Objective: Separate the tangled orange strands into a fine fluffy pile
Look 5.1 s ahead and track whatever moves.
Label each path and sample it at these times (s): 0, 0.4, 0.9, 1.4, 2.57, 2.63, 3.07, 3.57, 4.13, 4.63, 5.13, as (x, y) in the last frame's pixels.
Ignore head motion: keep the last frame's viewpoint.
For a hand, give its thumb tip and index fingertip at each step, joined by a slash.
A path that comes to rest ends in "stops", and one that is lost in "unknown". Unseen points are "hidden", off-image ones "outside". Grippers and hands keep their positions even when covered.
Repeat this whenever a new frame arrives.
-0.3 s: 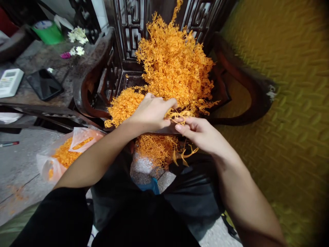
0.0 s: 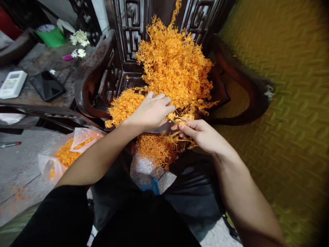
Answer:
orange branching plastic sprig: (181, 127) (182, 124) (184, 124) (176, 126) (187, 125) (188, 124) (183, 121) (197, 123) (194, 121) (194, 120) (193, 118)
left hand: (167, 118)/(169, 115) (162, 116)/(171, 108) (171, 123)/(181, 106) (182, 96)/(180, 101) (164, 89)/(162, 95) (164, 88)/(166, 98) (177, 95)/(166, 107) (147, 72)/(143, 85) (184, 101)/(183, 124) (150, 77)/(145, 89) (185, 102)/(176, 104)
right hand: (175, 127)/(176, 133) (184, 119)/(189, 133) (182, 117)/(185, 127) (184, 123)/(191, 137) (196, 121)/(188, 128) (197, 121)/(188, 128) (191, 125)/(184, 131) (205, 123)/(197, 132) (206, 118)/(198, 126) unknown

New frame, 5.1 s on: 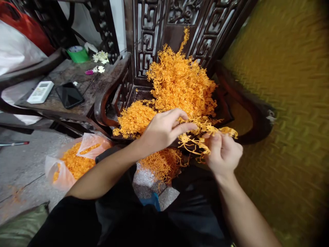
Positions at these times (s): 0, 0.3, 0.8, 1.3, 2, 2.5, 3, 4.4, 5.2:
orange branching plastic sprig: (202, 135) (199, 137) (206, 132) (209, 136) (198, 137) (197, 137) (223, 129) hidden (193, 139)
left hand: (196, 121)/(187, 121) (195, 141)/(188, 122) (178, 114)/(173, 116) (155, 98)/(151, 101) (147, 109)/(144, 109) (197, 149)/(191, 129) (171, 106)/(168, 112) (184, 120)/(185, 122) (172, 112)/(178, 114)
right hand: (212, 135)/(203, 138) (202, 137)/(198, 145) (220, 130)/(209, 134) (218, 133)/(207, 135) (204, 130)/(195, 135) (201, 127)/(196, 138) (233, 126)/(218, 129) unknown

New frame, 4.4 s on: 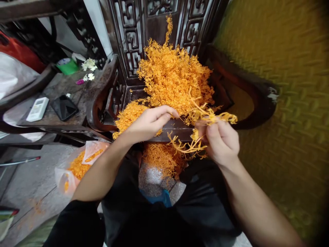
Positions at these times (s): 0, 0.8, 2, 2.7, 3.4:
orange branching plastic sprig: hidden (187, 133) (200, 127) (192, 132) (188, 154)
left hand: (173, 116)/(176, 117) (161, 109)/(167, 111) (175, 117)/(179, 122) (185, 120)/(186, 122) (159, 103)/(159, 112)

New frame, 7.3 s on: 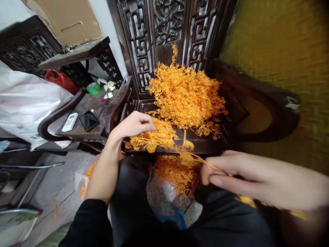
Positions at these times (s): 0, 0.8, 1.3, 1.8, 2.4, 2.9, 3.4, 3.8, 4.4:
long orange branching plastic sprig: (190, 155) (199, 157) (194, 154) (235, 170) (222, 174) (215, 165) (251, 165) (288, 145) (257, 176)
left hand: (159, 126)/(151, 130) (205, 194)/(199, 191) (169, 175)/(174, 169) (185, 147)/(187, 125) (180, 138)/(178, 122) (170, 124)/(169, 123) (164, 117)/(163, 113) (184, 138)/(175, 147) (154, 99)/(152, 111)
right hand: (210, 182)/(207, 187) (180, 106)/(178, 92) (183, 126)/(174, 113) (190, 127)/(168, 130) (187, 134)/(182, 128) (193, 130)/(190, 125) (216, 121)/(221, 113) (259, 112)/(265, 103) (209, 133)/(211, 131)

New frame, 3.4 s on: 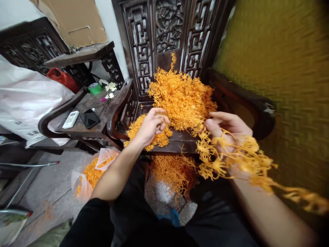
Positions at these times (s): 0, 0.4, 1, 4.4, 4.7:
long orange branching plastic sprig: (234, 156) (262, 140) (238, 164) (220, 152) (217, 152)
left hand: (164, 117)/(163, 114) (181, 134)/(173, 143) (156, 101)/(153, 110) (195, 131)/(191, 139) (192, 134)/(183, 138)
right hand: (207, 121)/(212, 114) (241, 113)/(245, 107) (201, 130)/(204, 129) (189, 123)/(191, 118) (191, 123)/(195, 119)

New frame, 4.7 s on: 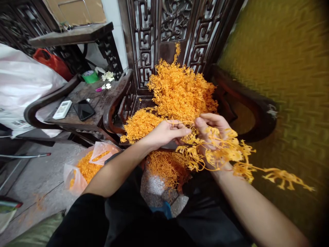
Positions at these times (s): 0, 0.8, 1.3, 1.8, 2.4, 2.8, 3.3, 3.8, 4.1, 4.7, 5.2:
long orange branching plastic sprig: (221, 151) (226, 149) (228, 148) (177, 145) (178, 136) (202, 157) (199, 161) (218, 143) (231, 130) (205, 133) (191, 127)
left hand: (196, 132)/(185, 134) (163, 115)/(163, 114) (148, 113)/(149, 112) (172, 122)/(173, 125) (172, 124)/(173, 126) (146, 116)/(146, 116) (148, 111)/(148, 111) (179, 150)/(186, 150) (182, 164)/(182, 167) (193, 137)/(192, 113) (173, 115)/(168, 112)

